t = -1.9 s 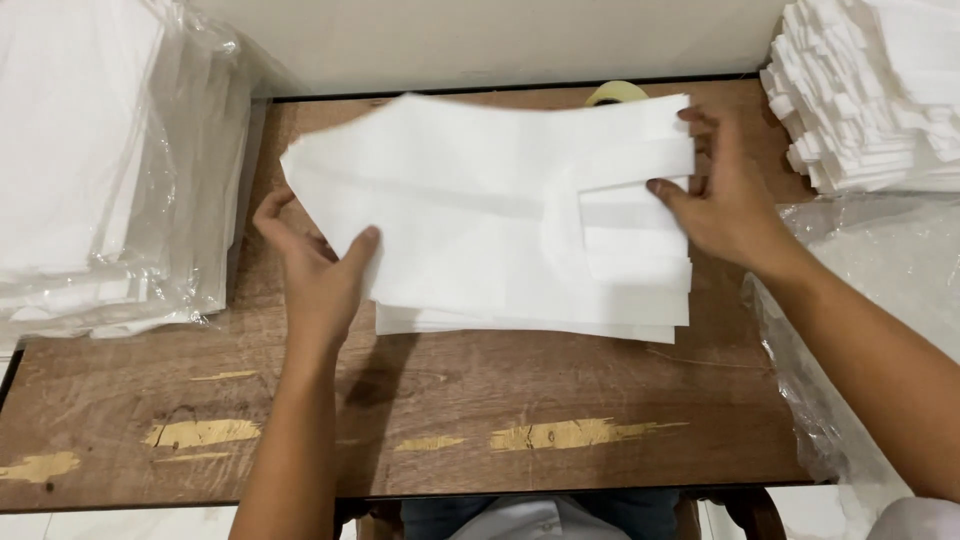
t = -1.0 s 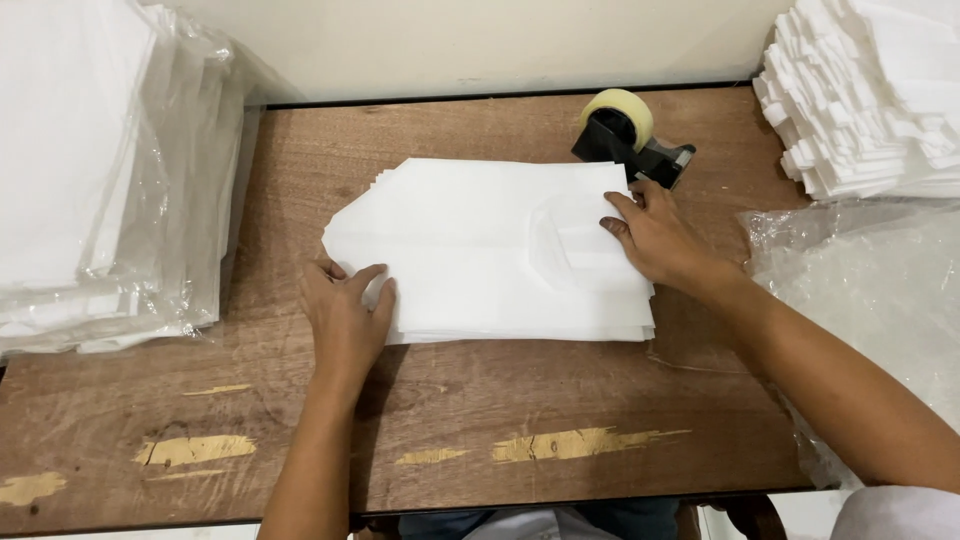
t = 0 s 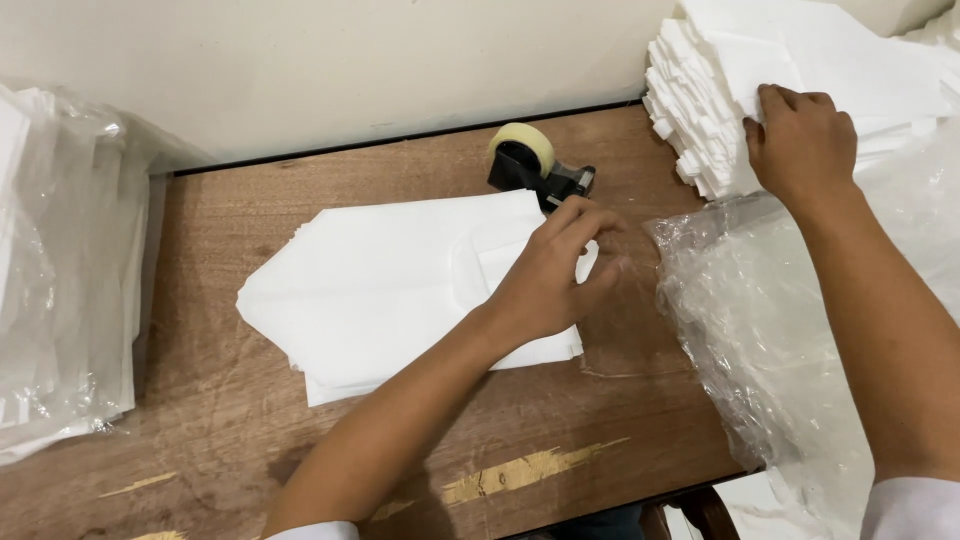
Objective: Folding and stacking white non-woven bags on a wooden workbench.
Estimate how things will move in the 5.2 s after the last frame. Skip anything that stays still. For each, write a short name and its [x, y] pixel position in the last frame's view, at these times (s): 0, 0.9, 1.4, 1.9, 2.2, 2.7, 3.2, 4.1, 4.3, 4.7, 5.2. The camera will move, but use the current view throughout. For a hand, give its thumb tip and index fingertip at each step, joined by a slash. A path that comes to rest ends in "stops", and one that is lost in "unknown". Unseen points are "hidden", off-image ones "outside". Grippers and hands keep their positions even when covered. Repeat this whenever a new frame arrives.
white non-woven bag: [825, 60] [587, 242] [366, 284] [362, 321] [363, 318] [370, 330] [370, 330] [370, 330] [370, 330] hidden hidden
white non-woven bag: hidden [744, 85] [744, 85] [744, 85] [744, 85] [744, 85] [792, 73] [632, 81] [335, 347] [127, 342] [254, 338]
left hand: [618, 261]/[627, 234] [433, 193]/[442, 170] [254, 266]/[234, 250] [303, 352]/[298, 341] [307, 354]/[303, 350] [352, 315]/[338, 318] [520, 298]/[515, 284] [391, 234]/[440, 223] [320, 234]/[381, 210] [278, 305]/[241, 281] [336, 392]/[364, 430]
right hand: [754, 124]/[767, 97] [825, 216]/[788, 225] [564, 182]/[592, 124] [507, 233]/[504, 211] [504, 236]/[505, 222] [600, 179]/[614, 160] [777, 137]/[811, 100] [796, 121]/[792, 89] [698, 192]/[690, 194] [543, 188]/[519, 146] [530, 229]/[522, 201]

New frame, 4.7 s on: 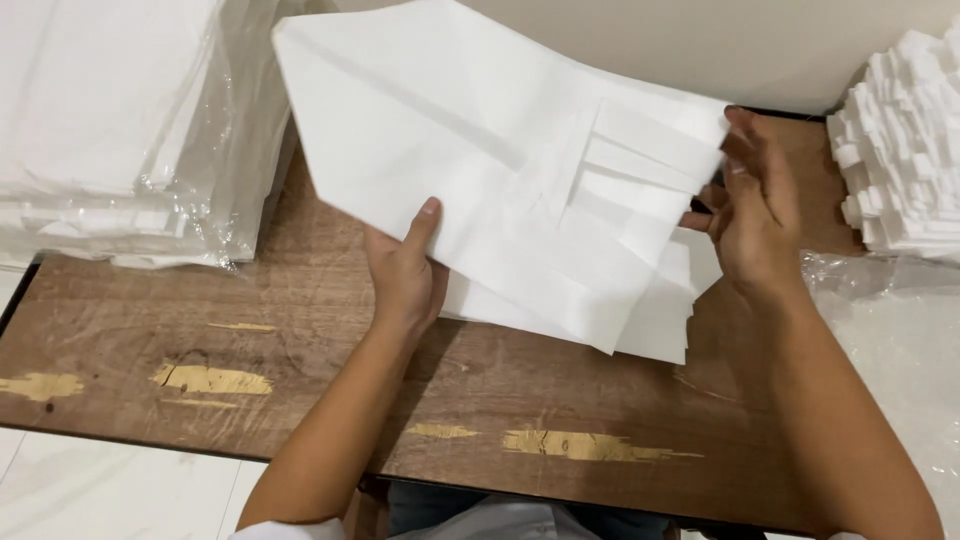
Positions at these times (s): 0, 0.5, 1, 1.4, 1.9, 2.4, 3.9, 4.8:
white non-woven bag: [502, 165] [529, 214] [562, 204] [553, 200] [567, 185] [566, 179] [549, 156] [530, 172]
stack of white non-woven bags: [638, 315] [638, 315] [638, 315] [638, 315] [638, 315] [638, 315] [537, 238] [535, 239]
left hand: [436, 204]/[399, 170] [458, 306]/[467, 350] [615, 236]/[557, 198] [610, 237]/[580, 192] [556, 218]/[550, 183] [540, 207]/[537, 178] [600, 228]/[571, 196] [576, 238]/[573, 189]
right hand: [738, 172]/[730, 119] [683, 214]/[684, 182] [684, 236]/[674, 211] [669, 241]/[672, 218] [698, 241]/[708, 217] [655, 305]/[659, 251] [569, 293]/[609, 231] [596, 334]/[600, 263]

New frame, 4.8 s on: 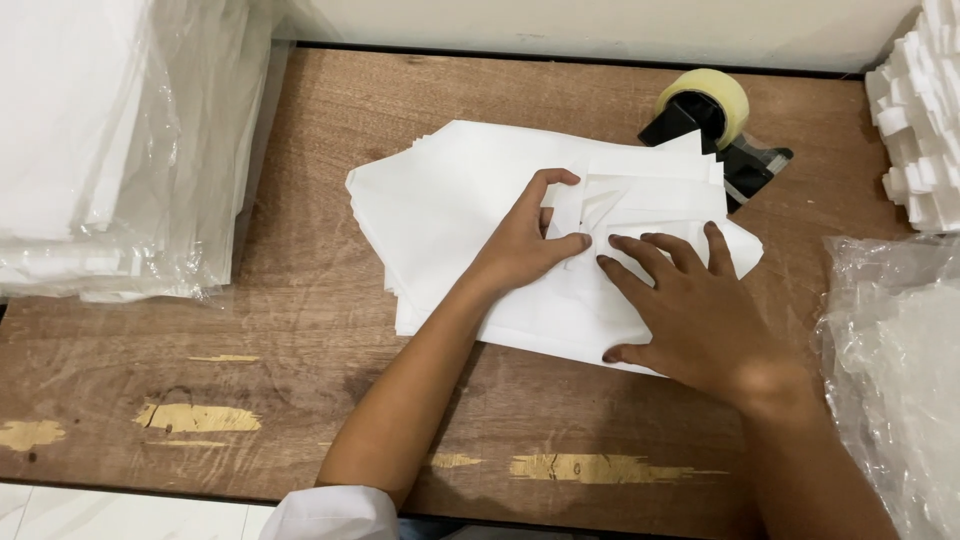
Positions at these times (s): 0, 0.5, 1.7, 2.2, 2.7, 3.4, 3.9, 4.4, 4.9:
left hand: [580, 246]/[573, 188] [604, 238]/[571, 190] [508, 197]/[505, 164] [514, 194]/[507, 169] [570, 196]/[542, 163] [578, 232]/[554, 179] [497, 190]/[489, 160] [494, 187]/[484, 157] [506, 192]/[498, 161]
right hand: [606, 352]/[608, 270] [614, 283]/[597, 260] [644, 326]/[640, 286] [816, 239]/[819, 240] [722, 234]/[736, 216] [562, 281]/[578, 254] [675, 293]/[688, 250] [696, 316]/[681, 262] [818, 237]/[829, 233]

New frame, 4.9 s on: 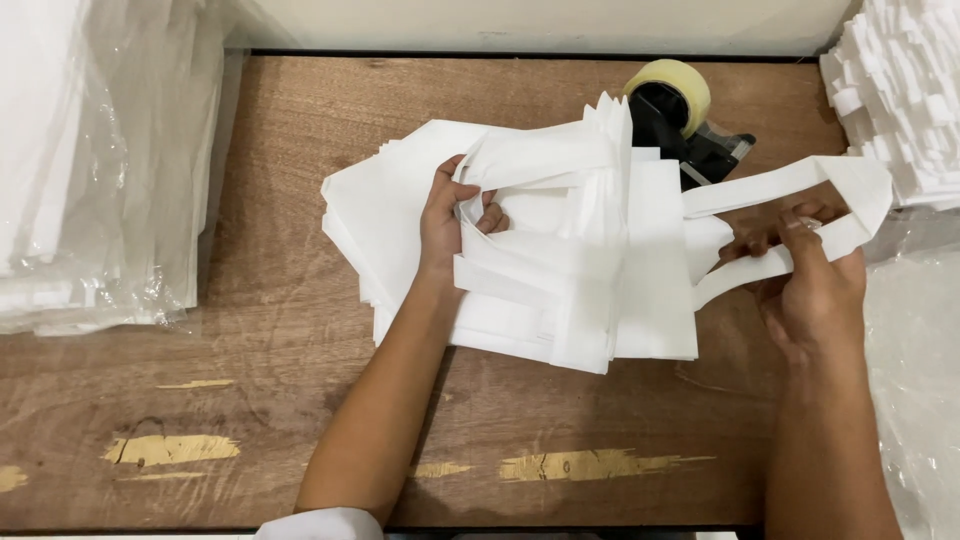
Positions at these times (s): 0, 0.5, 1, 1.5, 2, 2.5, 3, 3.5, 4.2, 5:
left hand: [475, 195]/[465, 165] [516, 197]/[505, 163] [561, 245]/[541, 188] [494, 206]/[489, 179] [440, 196]/[443, 203] [445, 196]/[435, 195] [459, 194]/[445, 172] [527, 202]/[513, 168] [506, 212]/[504, 165] [445, 199]/[452, 198]
right hand: [783, 223]/[793, 219] [605, 268]/[607, 255] [559, 266]/[565, 275] [630, 270]/[644, 230] [610, 343]/[613, 266] [645, 316]/[631, 249] [829, 218]/[834, 211] [613, 265]/[619, 231] [581, 276]/[580, 238] [643, 330]/[633, 273]

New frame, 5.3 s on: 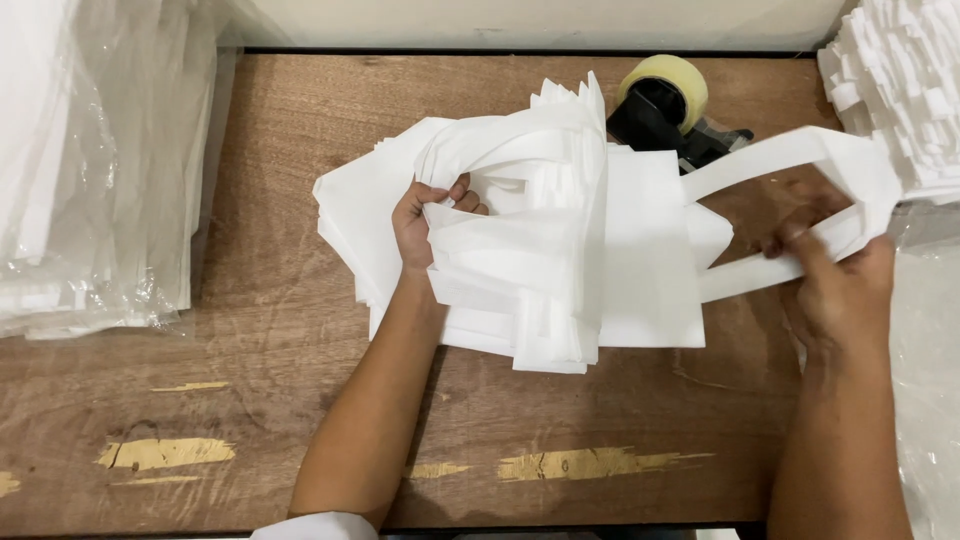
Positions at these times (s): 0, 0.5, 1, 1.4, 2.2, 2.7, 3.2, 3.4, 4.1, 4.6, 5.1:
stack of white non-woven bags: [510, 237] [514, 242] [506, 252] [510, 251] [514, 243] [534, 240] [543, 245] [539, 257] [543, 249] [530, 243] [526, 247]
left hand: [444, 195]/[441, 198] [503, 197]/[493, 155] [551, 246]/[522, 172] [560, 219]/[536, 170] [754, 248]/[696, 173] [810, 306]/[788, 188] [293, 186]/[295, 190] [294, 226]/[307, 206] [319, 192]/[339, 218] [318, 197]/[330, 217] [322, 198]/[334, 208]
right hand: [783, 240]/[790, 227] [707, 230]/[727, 197] [529, 277]/[561, 269] [539, 310]/[584, 222] [667, 276]/[715, 245] [741, 254]/[768, 222] [729, 270]/[765, 216] [720, 272]/[747, 212] [711, 262]/[726, 215] [708, 258]/[726, 223] [697, 251]/[700, 222]

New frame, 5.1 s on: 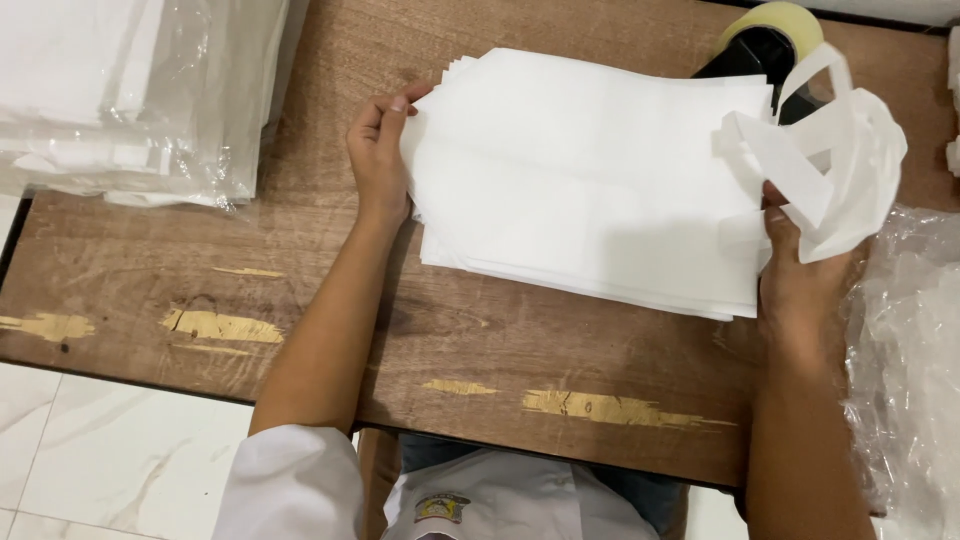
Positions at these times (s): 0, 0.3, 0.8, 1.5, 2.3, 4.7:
stack of white non-woven bags: [597, 183] [589, 182] [589, 183] [587, 184] [577, 187] [512, 7]
left hand: [402, 100]/[411, 113] [433, 119]/[410, 108] [439, 129]/[416, 108] [436, 130]/[414, 106] [438, 133]/[415, 105] [466, 192]/[474, 189]
right hand: [774, 215]/[785, 186] [746, 216]/[801, 179] [687, 266]/[735, 200] [750, 182]/[868, 130] [709, 165]/[770, 141] outside

